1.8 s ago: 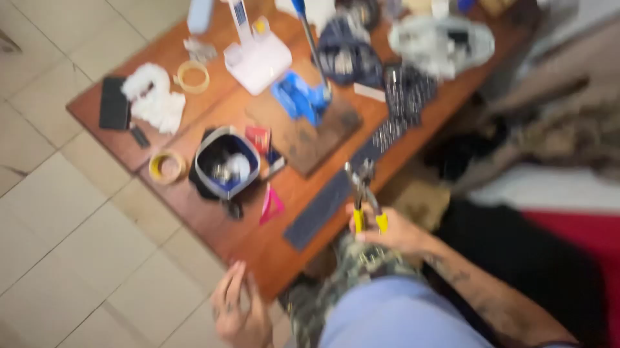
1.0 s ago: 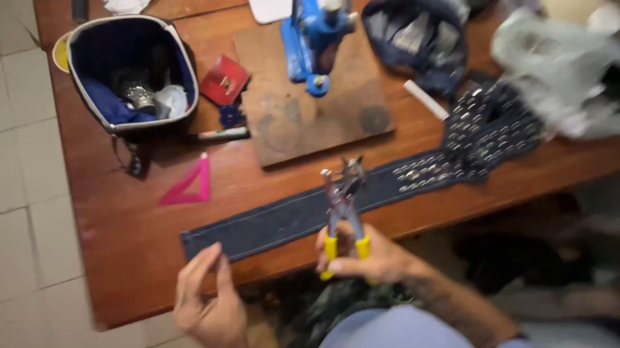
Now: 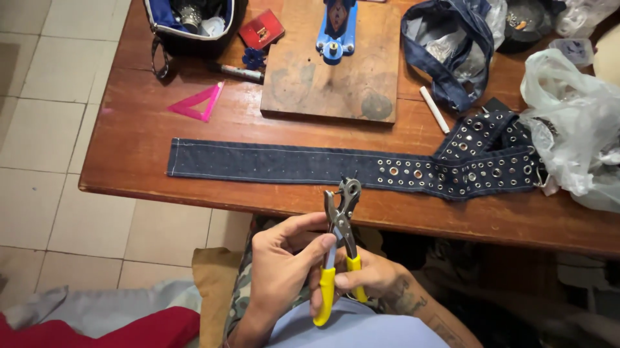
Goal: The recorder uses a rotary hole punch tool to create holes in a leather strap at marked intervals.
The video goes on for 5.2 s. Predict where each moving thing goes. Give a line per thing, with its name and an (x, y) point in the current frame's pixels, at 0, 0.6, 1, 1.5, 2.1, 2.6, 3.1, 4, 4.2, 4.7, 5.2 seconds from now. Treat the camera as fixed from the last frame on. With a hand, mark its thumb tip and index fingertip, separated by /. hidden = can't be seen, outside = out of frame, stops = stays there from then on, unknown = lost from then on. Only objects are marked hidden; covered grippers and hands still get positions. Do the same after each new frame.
yellow-handled rotary hole punch: (341, 235) (329, 217) (312, 217) (300, 225) (294, 212) (293, 219) (292, 219) (296, 226) (300, 225) (333, 233) (365, 244)
left hand: (328, 235)/(327, 216) (317, 215)/(318, 197) (297, 213)/(295, 181) (292, 213)/(280, 159) (287, 225)/(277, 197) (291, 227)/(282, 203) (290, 230)/(278, 205) (293, 240)/(284, 214) (295, 244)/(288, 215) (319, 241)/(344, 237) (348, 243)/(362, 234)
right hand: (339, 281)/(315, 285) (326, 257)/(304, 262) (299, 253)/(289, 248) (299, 264)/(293, 252) (325, 200)/(299, 190) (302, 212)/(294, 200) (327, 184)/(281, 193) (293, 217)/(290, 206) (300, 217)/(290, 194) (333, 283)/(314, 268) (349, 283)/(334, 260)

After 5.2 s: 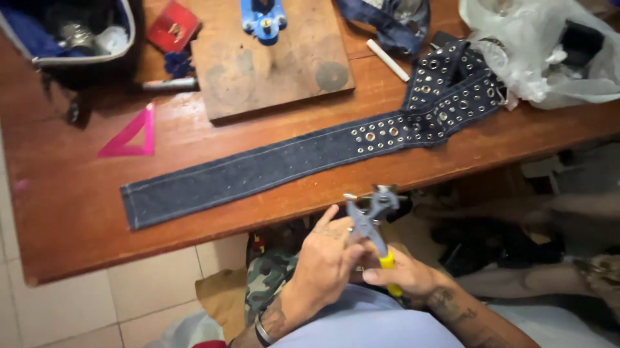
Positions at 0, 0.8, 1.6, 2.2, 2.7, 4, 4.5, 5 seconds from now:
yellow-handled rotary hole punch: (372, 232) (377, 220) (387, 223) (385, 209) (388, 209) (384, 208) stops
dark denim strap with metal eyelets: (343, 143) (343, 143) (356, 148) (348, 147) (345, 147) (346, 150) (347, 152) (342, 154)
left hand: (359, 242)/(366, 225) (130, 218)/(117, 204) (337, 188)/(340, 164) (331, 195)/(332, 173) (329, 192)/(329, 166) (335, 188)/(329, 169) stops
right hand: (369, 276)/(344, 255) (377, 261)/(362, 240) (392, 261)/(377, 245) (385, 243)/(374, 229) (384, 238)/(376, 240) (376, 232)/(372, 236) (368, 237)/(371, 242) (362, 239)/(381, 261)

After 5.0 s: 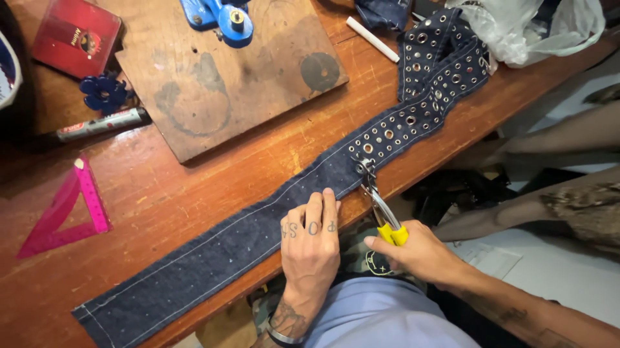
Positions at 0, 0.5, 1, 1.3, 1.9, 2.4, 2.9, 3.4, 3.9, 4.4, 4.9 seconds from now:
yellow-handled rotary hole punch: (379, 206) (378, 208) (380, 209) (378, 208) (375, 209) (377, 209) (379, 208) (376, 212) (386, 213) (382, 215) (380, 220)
dark denim strap with metal eyelets: (341, 165) (343, 166) (346, 166) (348, 164) (345, 163) (349, 162) (348, 164) (354, 177) stops
left hand: (338, 206)/(327, 189) (338, 207)/(327, 191) (338, 205)/(330, 189) (340, 206)/(330, 188) (340, 205)/(330, 189) (340, 205)/(331, 190) (341, 206)/(332, 190) (393, 233)/(390, 223) (404, 224)/(395, 222) (424, 242)/(409, 226) (415, 246)/(404, 239)
right hand: (368, 243)/(392, 260) (373, 241)/(389, 261) (377, 244)/(363, 247) (377, 245)/(366, 245) (373, 242)/(369, 255) (377, 240)/(368, 248) (378, 241)/(375, 254) (383, 258)/(381, 258) (385, 272)/(384, 258) (381, 261)/(378, 248) (381, 262)/(380, 254)

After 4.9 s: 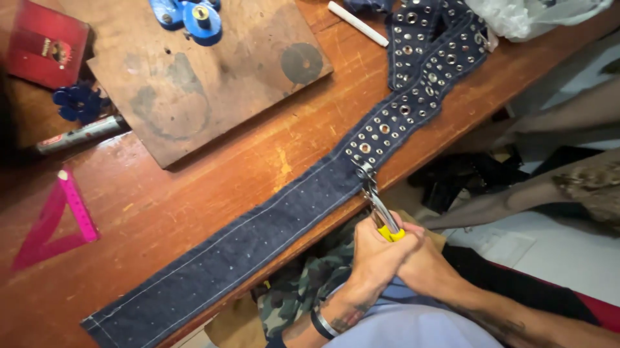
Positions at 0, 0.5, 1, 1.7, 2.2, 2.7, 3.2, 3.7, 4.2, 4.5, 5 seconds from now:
yellow-handled rotary hole punch: (380, 210) (383, 213) (382, 212) (377, 208) (391, 200) (400, 210) (369, 240) (372, 240) (364, 242) (368, 247) (358, 251)
dark denim strap with metal eyelets: (341, 169) (341, 169) (341, 169) (346, 164) (344, 159) (323, 157) (327, 169) stops
left hand: (415, 236)/(404, 229) (415, 237)/(402, 229) (410, 238)/(398, 221) (344, 210)/(341, 181) (344, 204)/(332, 172) (313, 190)/(302, 165) (368, 233)/(367, 205) (366, 234)/(365, 201) (364, 248)/(343, 222) (368, 241)/(353, 225) (364, 236)/(332, 210)
right hand: (384, 252)/(383, 244) (387, 256)/(387, 249) (394, 259)/(381, 228) (387, 249)/(365, 251) (398, 242)/(374, 239) (421, 257)/(386, 254) (397, 273)/(367, 292) (398, 280)/(366, 294) (373, 267)/(352, 260) (361, 260)/(358, 250) (352, 266)/(340, 247)

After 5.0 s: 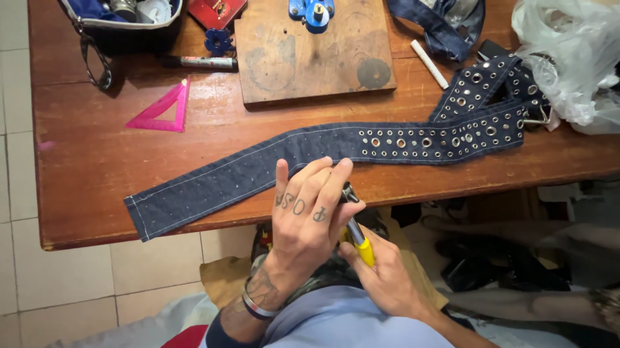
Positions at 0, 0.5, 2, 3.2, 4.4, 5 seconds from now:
yellow-handled rotary hole punch: (354, 225) (371, 223) (404, 229) (407, 230) (408, 237) (404, 234)
dark denim strap with metal eyelets: (350, 141) (350, 141) (383, 168) (380, 172) (375, 181) (375, 181)
left hand: (361, 199)/(344, 162) (317, 189)/(313, 154) (360, 206)/(369, 188) (357, 211)/(364, 191) (383, 277)/(374, 256) (428, 248)/(429, 256)
right hand: (345, 247)/(341, 231) (372, 276)/(350, 246) (405, 270)/(397, 244) (404, 264)/(399, 254) (389, 272)/(396, 285) (387, 288)/(391, 275)

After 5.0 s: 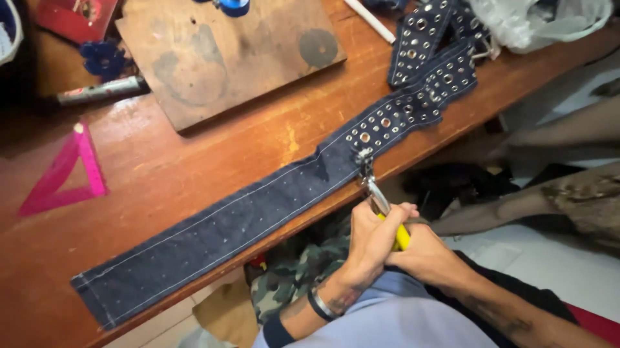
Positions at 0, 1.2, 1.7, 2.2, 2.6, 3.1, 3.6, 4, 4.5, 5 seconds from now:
yellow-handled rotary hole punch: (378, 198) (367, 200) (368, 200) (383, 198) (375, 196) (380, 193) (382, 193) (386, 198) (384, 202) (364, 207)
dark denim strap with metal eyelets: (340, 156) (340, 156) (340, 156) (340, 156) (343, 152) (340, 154) (335, 154) (353, 159) (343, 158) (340, 157)
left hand: (406, 206)/(408, 213) (394, 227)/(375, 240) (384, 222)/(412, 195) (345, 182)/(313, 141) (365, 170)/(340, 130) (356, 167)/(343, 144) (350, 153)/(336, 140) (342, 164)/(318, 128) (294, 197)/(295, 164) (304, 217)/(308, 191)
right hand: (378, 255)/(377, 240) (374, 255)/(379, 231) (371, 241)/(361, 230) (390, 236)/(381, 244) (384, 231)/(374, 230) (389, 226)/(372, 229) (391, 225)/(372, 228) (397, 232)/(379, 228) (394, 236)/(378, 233) (371, 243)/(360, 237)

